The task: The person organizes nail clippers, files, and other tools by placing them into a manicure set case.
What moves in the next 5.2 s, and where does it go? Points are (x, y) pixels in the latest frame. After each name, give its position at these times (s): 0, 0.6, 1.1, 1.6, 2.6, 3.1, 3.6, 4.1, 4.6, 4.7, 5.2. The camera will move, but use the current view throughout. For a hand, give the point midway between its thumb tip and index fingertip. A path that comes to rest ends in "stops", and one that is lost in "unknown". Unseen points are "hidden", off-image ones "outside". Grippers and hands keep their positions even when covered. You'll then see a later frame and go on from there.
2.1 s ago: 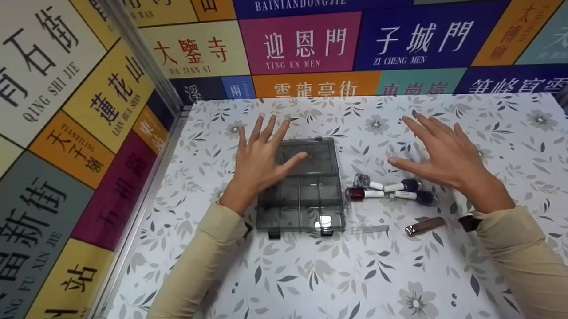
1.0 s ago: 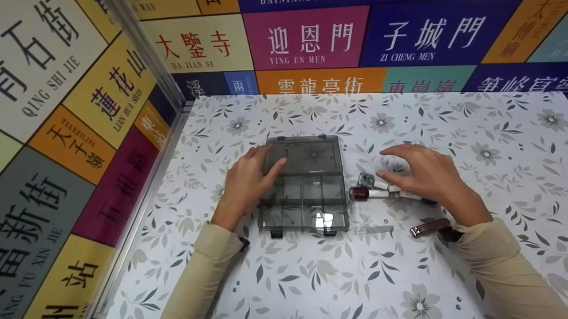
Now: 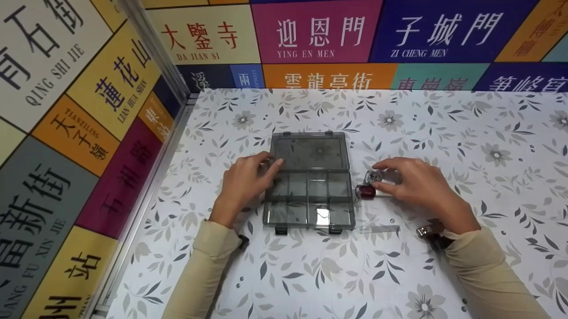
clear glitter nail polish bottle: (376, 177) (378, 177) (378, 178) (378, 178) (354, 171) (329, 174) (312, 177) (300, 179) (290, 179) stops
left hand: (285, 157) (282, 169) stops
right hand: (379, 173) (379, 174) (379, 174) (379, 174) (355, 166) (329, 171) (313, 173) (302, 174) (293, 175) stops

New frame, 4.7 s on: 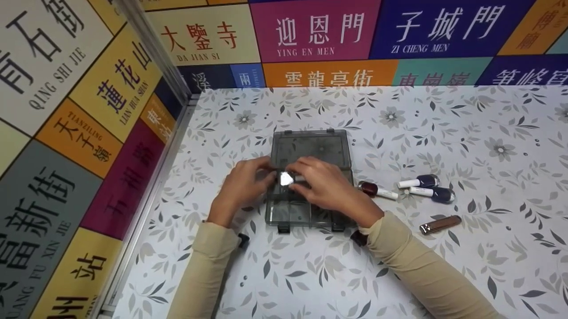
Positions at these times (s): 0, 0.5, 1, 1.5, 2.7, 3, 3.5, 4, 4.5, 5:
dark red nail polish bottle: (377, 191) (377, 191) (377, 191) (377, 191) (377, 191) (374, 187) (375, 188) (374, 187) (374, 184) (373, 177)
right hand: (294, 175) (295, 177) (312, 168) (339, 162) (370, 179) (373, 184) (373, 186) (372, 185) (372, 181) (371, 174)

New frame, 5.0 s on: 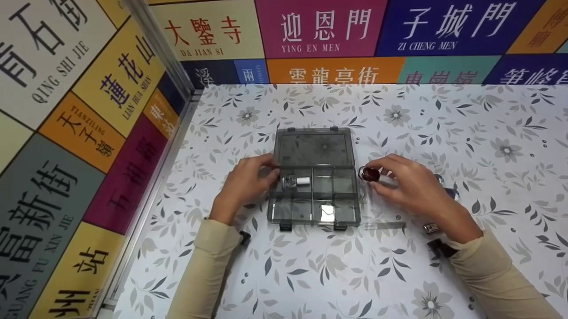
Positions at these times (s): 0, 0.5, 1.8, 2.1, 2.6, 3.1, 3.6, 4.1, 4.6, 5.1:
dark red nail polish bottle: (377, 176) (372, 178) (343, 173) (335, 175) (323, 181) (312, 183) (305, 184) (295, 184) stops
right hand: (375, 173) (370, 174) (341, 169) (333, 171) (319, 179) (310, 180) (303, 182) (300, 181) (309, 177) (329, 170)

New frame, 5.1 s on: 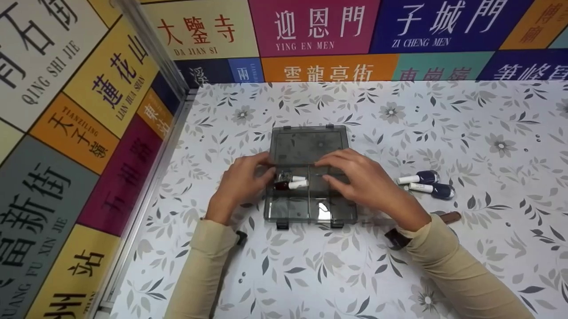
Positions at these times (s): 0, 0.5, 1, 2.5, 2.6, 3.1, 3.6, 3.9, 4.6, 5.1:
right hand: (325, 168) (333, 168) (346, 168) (404, 163) (408, 164) (421, 169) (418, 172) (418, 175) (414, 174) (409, 175)

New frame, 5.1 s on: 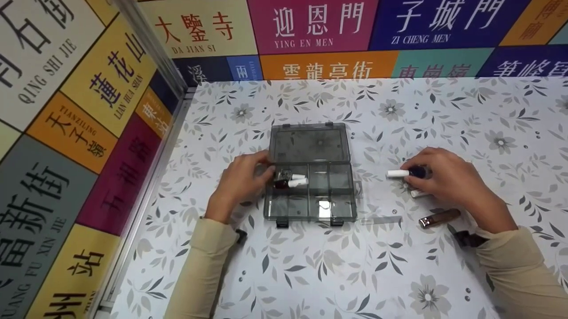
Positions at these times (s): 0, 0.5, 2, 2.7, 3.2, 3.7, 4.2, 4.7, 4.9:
navy blue nail polish bottle: (408, 173) (401, 173) (376, 175) (371, 173) (354, 176) (342, 177) (333, 181) stops
right hand: (409, 173) (401, 172) (377, 173) (372, 171) (355, 175) (344, 177) (334, 180) stops

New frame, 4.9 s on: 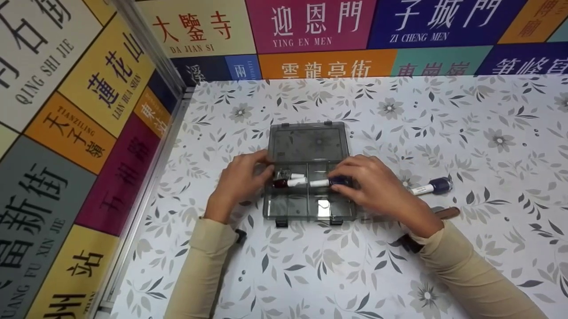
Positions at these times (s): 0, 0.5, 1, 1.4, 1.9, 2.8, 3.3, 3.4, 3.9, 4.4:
right hand: (335, 179) (343, 179) (359, 176) (375, 176) (399, 179) (418, 186) (428, 186) stops

